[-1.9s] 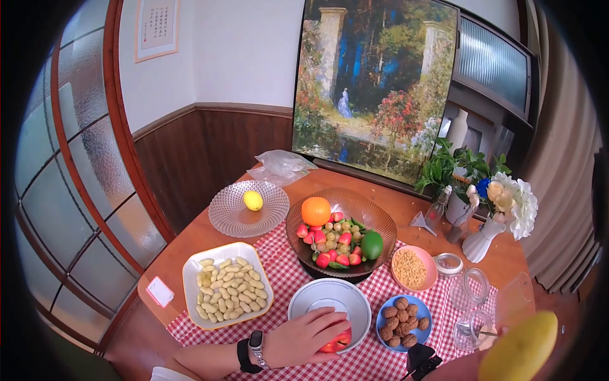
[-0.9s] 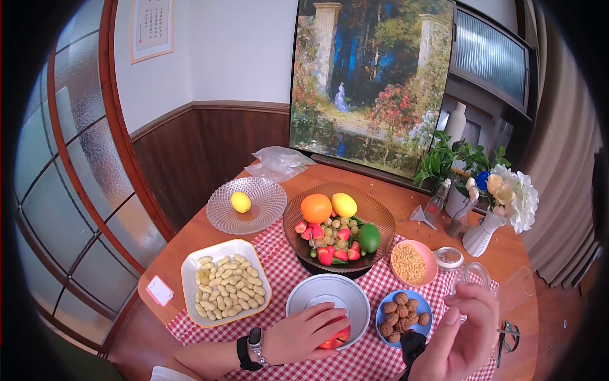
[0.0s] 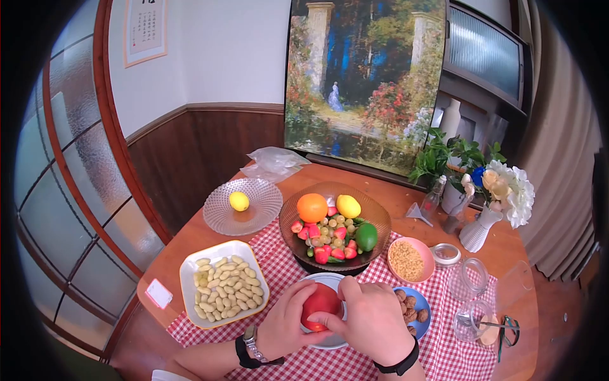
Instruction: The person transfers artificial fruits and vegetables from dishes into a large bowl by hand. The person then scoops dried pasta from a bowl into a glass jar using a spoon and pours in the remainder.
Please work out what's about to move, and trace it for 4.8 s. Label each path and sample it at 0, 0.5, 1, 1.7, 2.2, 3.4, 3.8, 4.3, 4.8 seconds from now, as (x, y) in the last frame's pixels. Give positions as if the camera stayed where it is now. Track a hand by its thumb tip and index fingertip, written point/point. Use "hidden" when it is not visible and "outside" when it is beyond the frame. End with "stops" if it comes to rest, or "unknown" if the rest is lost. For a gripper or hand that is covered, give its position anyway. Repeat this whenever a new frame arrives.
red apple: (322, 307) (314, 304) (314, 305) (352, 284) (358, 292) (341, 294) (343, 303) (335, 304) (329, 307)
left hand: (328, 333)/(313, 285) (325, 327)/(298, 282) (324, 333)/(301, 281) (307, 329)/(297, 282) (315, 331)/(304, 288) (341, 322)/(332, 253) (343, 334)/(331, 265) (327, 330)/(326, 264) (333, 346)/(329, 274)
right hand: (315, 316)/(349, 300) (320, 319)/(337, 302) (314, 328)/(331, 280) (344, 308)/(346, 250) (389, 289)/(340, 259) (341, 322)/(340, 255) (333, 342)/(338, 263) (324, 339)/(340, 261) (343, 315)/(341, 267)

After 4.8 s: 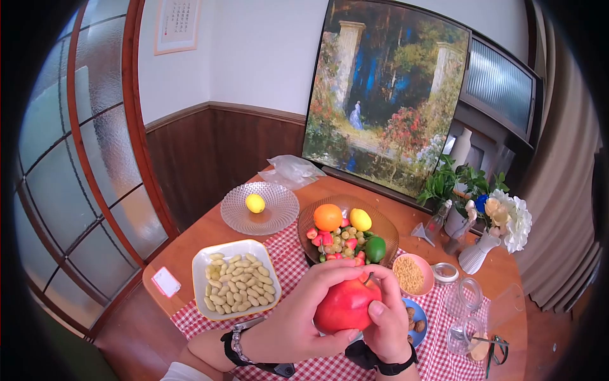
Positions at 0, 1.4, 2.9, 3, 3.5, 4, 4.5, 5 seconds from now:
red apple: (347, 304) (360, 303) stops
left hand: (354, 335)/(360, 270) (369, 331)/(375, 280) (375, 325)/(371, 271) (376, 327)/(371, 271) (376, 337)/(374, 270) (376, 328)/(370, 269) (371, 316)/(372, 271) (370, 317)/(371, 272)
right hand: (365, 307)/(364, 267) (350, 347)/(375, 266) (346, 343)/(367, 267) (347, 339)/(367, 268) (350, 334)/(367, 269) (356, 324)/(365, 269) stops

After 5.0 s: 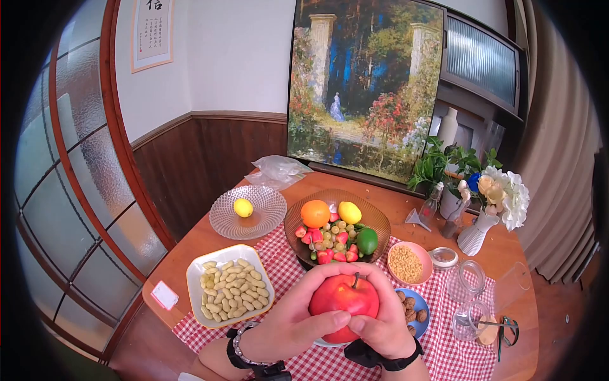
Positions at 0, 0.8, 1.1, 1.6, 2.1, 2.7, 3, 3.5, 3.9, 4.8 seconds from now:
red apple: (344, 306) (343, 306) (343, 306) (345, 306) (396, 246) (346, 250) stops
yellow lemon: (244, 207) (244, 207) (244, 207) (244, 207) (244, 207) (244, 207) (244, 209) (244, 211) (271, 210) (310, 243)
left hand: (350, 318)/(352, 268) (351, 317)/(351, 268) (349, 315)/(349, 269) (352, 313)/(352, 266) (255, 250)/(279, 229) (235, 222)/(239, 207) (250, 188)/(252, 169) (244, 223)/(246, 207) (272, 222)/(270, 204) (292, 315)/(294, 304)
right hand: (343, 324)/(347, 264) (348, 326)/(345, 266) (348, 326)/(346, 266) (348, 321)/(346, 266) (377, 257)/(412, 250) (414, 256)/(426, 238) (420, 262)/(437, 244) (418, 266)/(433, 250) (419, 271)/(432, 257) (439, 309)/(443, 301)

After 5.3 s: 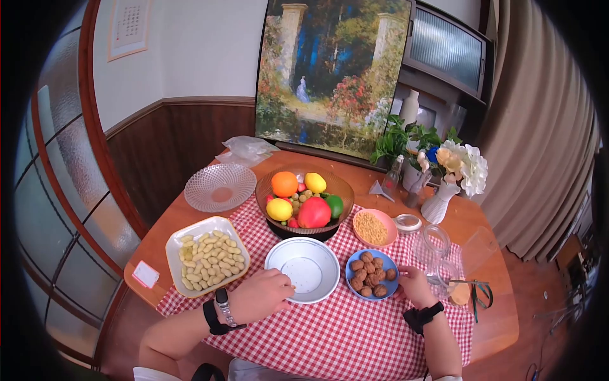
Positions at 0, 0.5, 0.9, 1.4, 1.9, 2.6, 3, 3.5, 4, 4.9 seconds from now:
blue plate of walnuts: (372, 274) (375, 286) (369, 298) stops
left hand: (287, 307)/(291, 295) (293, 309)/(301, 292) (310, 315)/(317, 293) (347, 337)/(364, 310) (341, 339)/(368, 313) (344, 321)/(366, 312) (345, 321)/(366, 312) (342, 322)/(365, 307) (343, 322)/(368, 308) (339, 331)/(361, 308)
right hand: (399, 278)/(395, 272) (404, 286)/(396, 279) (398, 294)/(391, 287) (395, 293)/(395, 278) (362, 328)/(363, 290) (362, 328)/(362, 297) (364, 324)/(364, 296) (370, 313)/(369, 291) (361, 329)/(372, 283) (356, 337)/(360, 290)

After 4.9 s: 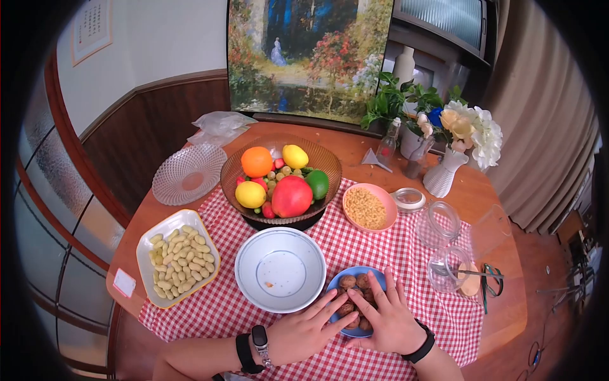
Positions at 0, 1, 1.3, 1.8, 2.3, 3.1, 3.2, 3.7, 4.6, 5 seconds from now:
blue plate of walnuts: (359, 301) (369, 285) (385, 269) stops
pink bowl of dried pasta: (369, 207) (369, 207) (369, 207) (368, 206) (388, 213) (351, 338) (352, 340) (353, 328) stops
left hand: (328, 339)/(353, 314) (327, 338)/(351, 317) (326, 339)/(349, 316) (324, 335)/(345, 315) (323, 328)/(338, 309) (340, 374)/(362, 344) (337, 377)/(364, 345) (327, 368)/(361, 347) (388, 250)/(381, 224) (382, 232)/(366, 218)
right hand: (349, 345)/(352, 292) (360, 323)/(375, 267) (370, 299)/(395, 245) (390, 218)/(392, 222) (413, 226)/(409, 228) (380, 329)/(378, 319) (390, 324)/(393, 313) (452, 286)/(465, 278) (490, 249)/(503, 234) (491, 235)/(505, 227)

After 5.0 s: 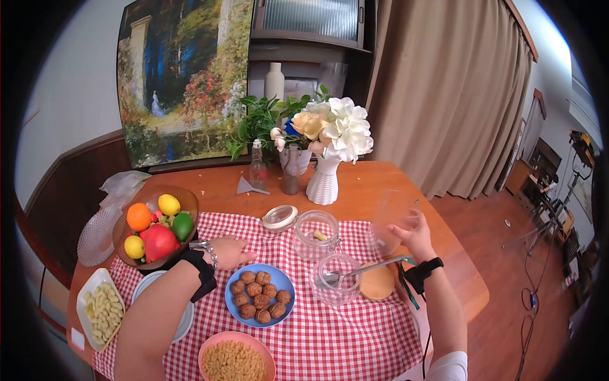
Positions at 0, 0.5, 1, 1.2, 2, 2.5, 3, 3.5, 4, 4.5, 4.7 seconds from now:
tall clear glass jar: (392, 223) (409, 222) (416, 224) stops
red checkered tablecloth: (224, 305) (224, 305) (224, 305) (226, 304) (220, 289) (220, 284) (227, 286) stops
left hand: (255, 257)/(243, 247) (251, 259)/(244, 245) (251, 249)/(245, 237) (255, 248)/(246, 241) (253, 249)/(243, 229) (254, 244)/(243, 221) (256, 239)/(245, 218) stops
right hand: (390, 227)/(411, 211) (407, 222)/(431, 212) (396, 229)/(391, 222) (367, 249)/(362, 236) (340, 244)/(348, 224) (336, 239)/(343, 218) (337, 234)/(343, 213) (338, 232)/(343, 212) stops

